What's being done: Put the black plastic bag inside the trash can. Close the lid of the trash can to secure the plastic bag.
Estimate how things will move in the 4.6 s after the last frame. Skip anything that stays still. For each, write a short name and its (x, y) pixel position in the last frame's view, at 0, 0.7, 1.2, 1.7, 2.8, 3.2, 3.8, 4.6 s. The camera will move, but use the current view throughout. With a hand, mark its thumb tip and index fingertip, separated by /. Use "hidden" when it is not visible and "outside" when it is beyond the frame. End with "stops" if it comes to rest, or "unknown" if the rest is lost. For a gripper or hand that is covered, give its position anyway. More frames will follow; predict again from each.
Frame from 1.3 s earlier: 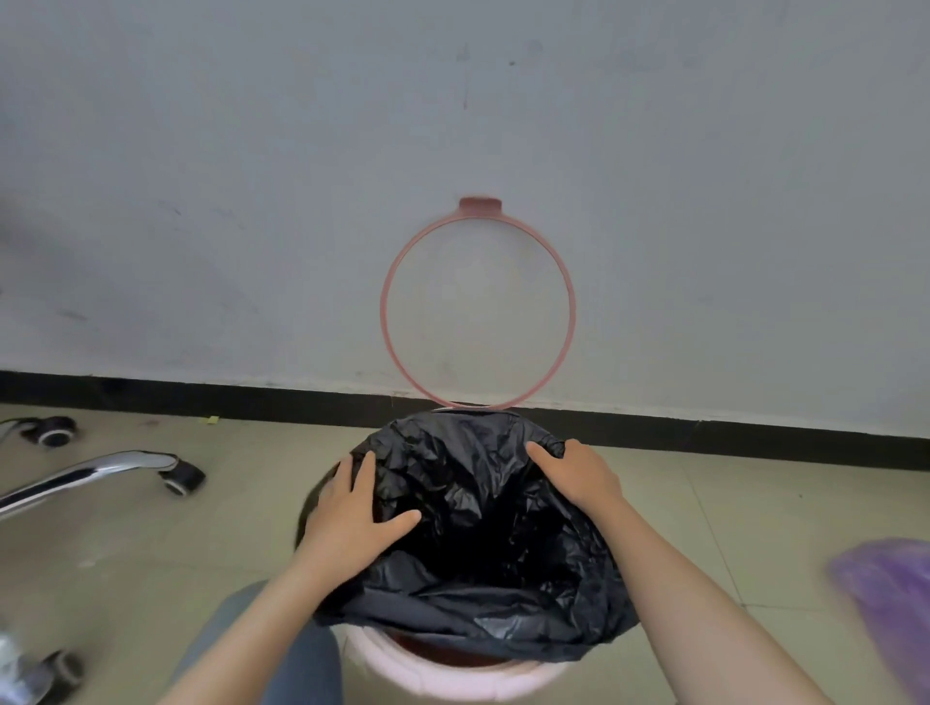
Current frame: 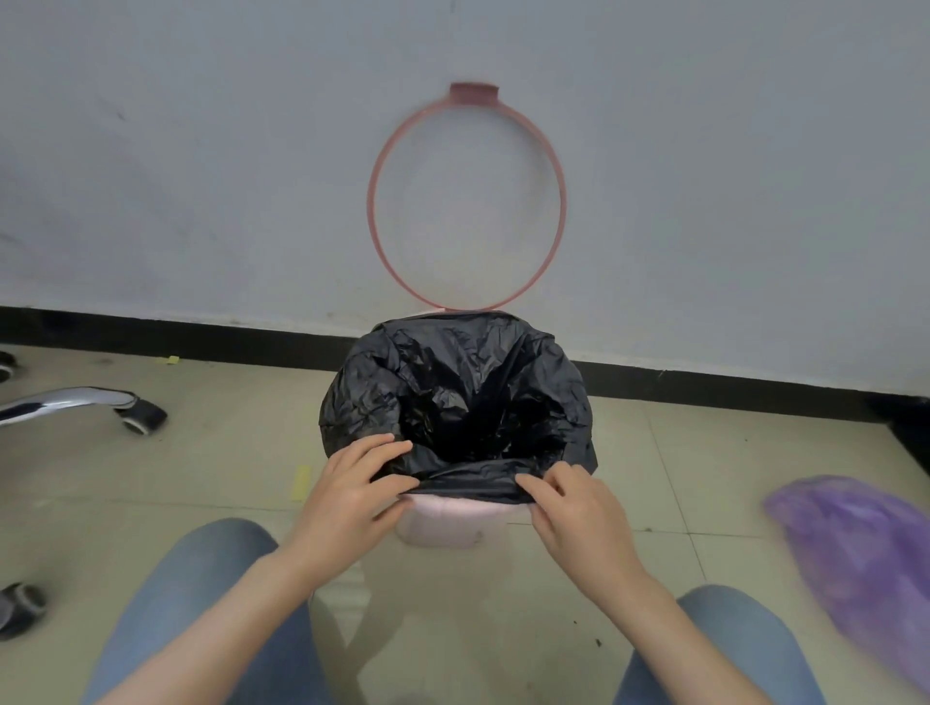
black plastic bag: (458, 407) (456, 425) (455, 432) (458, 433) (480, 479) (485, 481) (477, 484) (479, 477)
pink trash can ring lid: (466, 204) (466, 204) (466, 204) (466, 204) (466, 204) (466, 204) (466, 204) (412, 212)
left hand: (415, 480)/(411, 484) (376, 517)/(386, 511) (411, 364)/(389, 328) (406, 380)/(388, 365) (401, 368)/(394, 375) (441, 488)/(454, 440) (426, 402)/(402, 341) (351, 221)/(357, 218)
right hand: (542, 513)/(527, 483) (556, 540)/(540, 551) (525, 392)/(541, 351) (565, 418)/(541, 357) (506, 428)/(502, 408) (537, 523)/(554, 504) (492, 465)/(500, 452) (569, 322)/(570, 297)

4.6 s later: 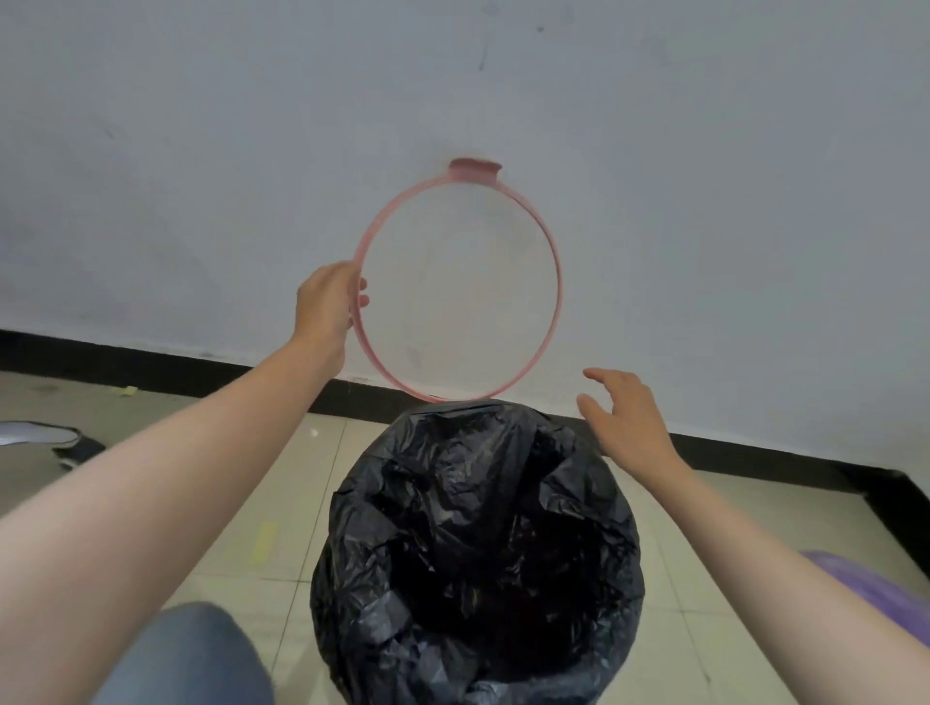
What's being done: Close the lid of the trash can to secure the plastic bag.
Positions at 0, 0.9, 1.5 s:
pink trash can ring lid: (456, 288) (502, 536) (490, 411)
left hand: (357, 268)/(363, 265) (389, 463)/(407, 453) (457, 446)/(436, 406)
right hand: (582, 391)/(582, 364) outside/(526, 647) (484, 516)/(494, 510)

